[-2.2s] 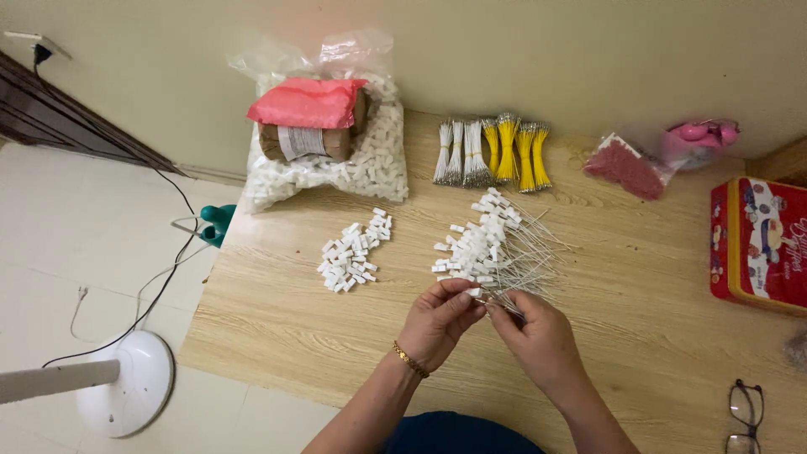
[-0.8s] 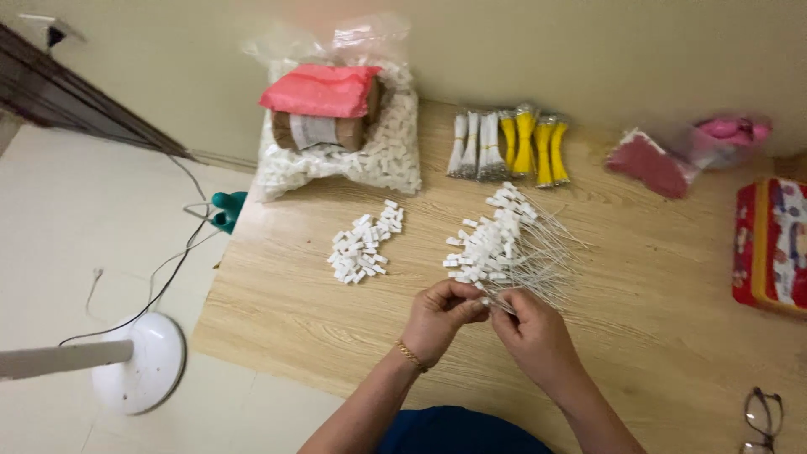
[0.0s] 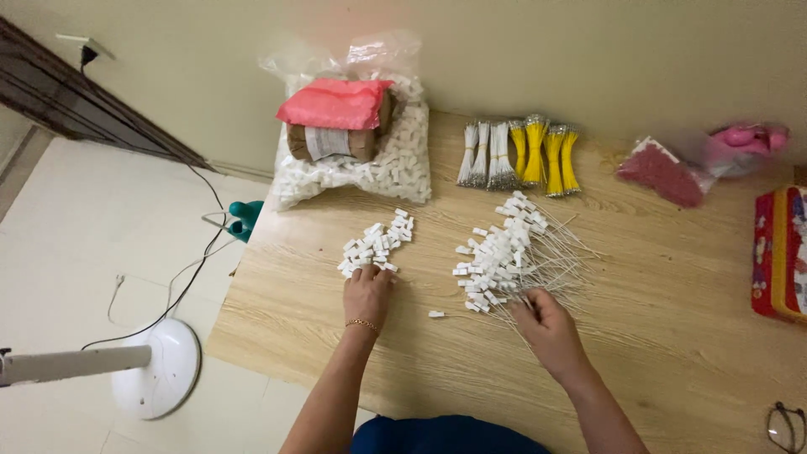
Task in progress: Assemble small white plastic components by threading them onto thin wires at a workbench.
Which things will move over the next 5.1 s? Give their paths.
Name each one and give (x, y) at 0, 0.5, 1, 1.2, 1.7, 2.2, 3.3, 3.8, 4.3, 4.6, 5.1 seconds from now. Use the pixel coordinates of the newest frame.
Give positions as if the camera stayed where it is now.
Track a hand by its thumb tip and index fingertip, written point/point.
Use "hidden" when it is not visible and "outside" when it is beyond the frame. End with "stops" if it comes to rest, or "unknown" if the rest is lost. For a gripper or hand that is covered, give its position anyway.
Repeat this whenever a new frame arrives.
bunch of thin white wires: (526, 300) (521, 300) (521, 304) (521, 305) (525, 304) (520, 305) (509, 305) (527, 300) (537, 298) (525, 298) (525, 303)
small white plastic connector: hidden hidden (487, 295) (491, 299) (474, 293) (475, 294) (481, 300) (466, 301) hidden hidden hidden
left hand: (391, 280)/(389, 275) (432, 289)/(432, 285) (489, 302)/(486, 296) (489, 303)/(488, 297) (475, 299)/(470, 278) (473, 303)/(469, 280) (479, 308)/(479, 290) (461, 312)/(466, 297) (400, 270)/(399, 269) (468, 291)/(476, 279) (483, 293)/(487, 286)
right hand: (514, 307)/(512, 298) (504, 308)/(501, 306) (502, 307)/(498, 303) (500, 310)/(499, 307) (507, 305)/(506, 309) (503, 307)/(506, 308) (498, 310)/(499, 310) (533, 297)/(524, 297) (527, 304)/(526, 290) (511, 305)/(504, 299) (504, 309)/(502, 303)

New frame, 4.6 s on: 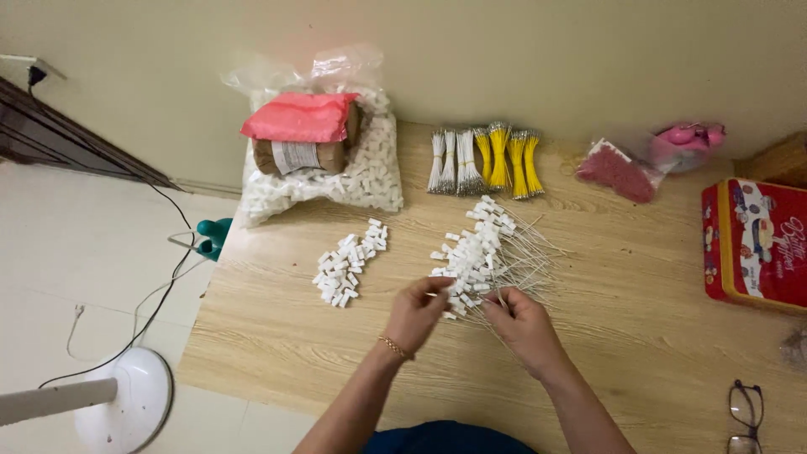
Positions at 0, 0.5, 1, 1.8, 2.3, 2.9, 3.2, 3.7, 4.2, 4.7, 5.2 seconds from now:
small white plastic connector: hidden (463, 306) (457, 295) (463, 300) (460, 317) (485, 338) stops
small white plastic connector: hidden hidden hidden hidden hidden hidden hidden (474, 305) (474, 303) (459, 293) (465, 298)
left hand: (446, 297)/(453, 285) (459, 298)/(464, 291) (446, 286)/(454, 287) (456, 295)/(456, 302) (369, 299)/(360, 286) (361, 304)/(365, 298) (403, 290)/(400, 280) (468, 298)/(468, 289) (467, 298)/(472, 298) (445, 282)/(454, 282) (452, 285)/(457, 289)
right hand: (487, 308)/(481, 303) (481, 313)/(478, 307) (479, 312)/(478, 305) (478, 314)/(479, 314) (493, 311)/(486, 303) (497, 306)/(499, 303) (494, 308)/(492, 298) (487, 307)/(484, 299) (482, 301)/(482, 303) (486, 310)/(484, 303) (482, 312)/(480, 311)

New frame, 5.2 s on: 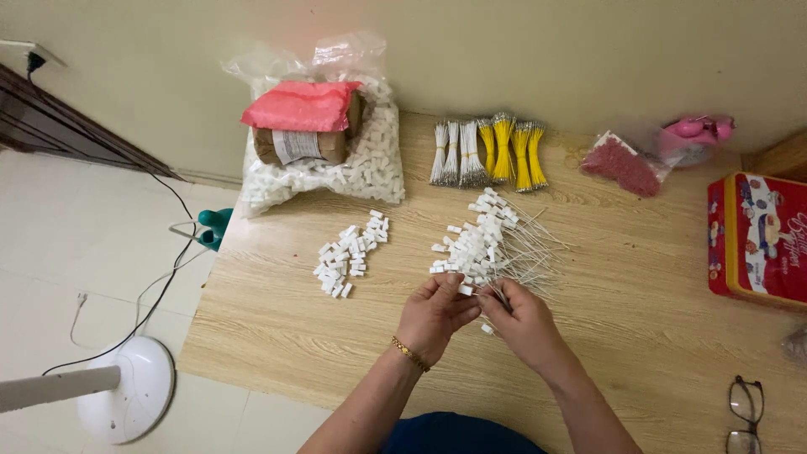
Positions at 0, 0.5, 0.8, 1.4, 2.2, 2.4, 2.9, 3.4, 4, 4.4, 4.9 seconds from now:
bunch of thin white wires: (502, 299) (492, 304) (499, 290) (504, 295) (497, 299) (496, 300) (486, 302) (494, 300) stops
small white plastic connector: hidden hidden hidden hidden hidden hidden hidden hidden (363, 295) (438, 297) (466, 292)
left hand: (452, 277)/(458, 281) (450, 281)/(442, 279) (353, 294)/(351, 287) (448, 300)/(447, 288) (456, 294)/(457, 282) (455, 293)/(455, 281) (460, 300)/(458, 290) (352, 287)/(352, 281) (364, 304)/(357, 298) (442, 308)/(437, 294) (459, 298)/(461, 289)
right hand: (483, 305)/(481, 303) (480, 303)/(471, 305) (498, 292)/(488, 289) (484, 302)/(482, 291) (479, 305)/(480, 299) (477, 306)/(477, 300) (474, 306)/(473, 304) (489, 302)/(482, 294) (475, 304)/(475, 299) (475, 306)/(477, 299) (479, 311)/(479, 304)

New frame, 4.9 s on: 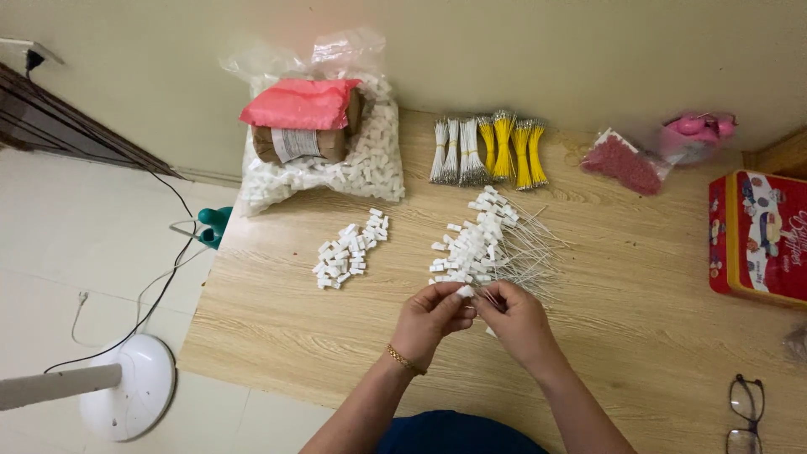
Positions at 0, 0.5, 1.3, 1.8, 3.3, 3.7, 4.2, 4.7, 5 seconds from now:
bunch of thin white wires: (494, 300) (499, 303) (503, 301) (500, 300) (512, 292) (516, 297) (506, 298) stops
left hand: (458, 298)/(461, 289) (457, 296)/(458, 289) (453, 294)/(454, 283) (453, 298)/(456, 287) (361, 284)/(361, 276) (401, 285)/(406, 278) (471, 295)/(471, 289) (453, 286)/(458, 282) (452, 288)/(458, 285)
right hand: (479, 310)/(478, 304) (477, 309)/(478, 301) (482, 306)/(483, 298) (480, 304)/(482, 297) (508, 296)/(503, 283) (499, 297)/(497, 291) (488, 301)/(485, 296) (492, 306)/(489, 300) (490, 305)/(485, 304)

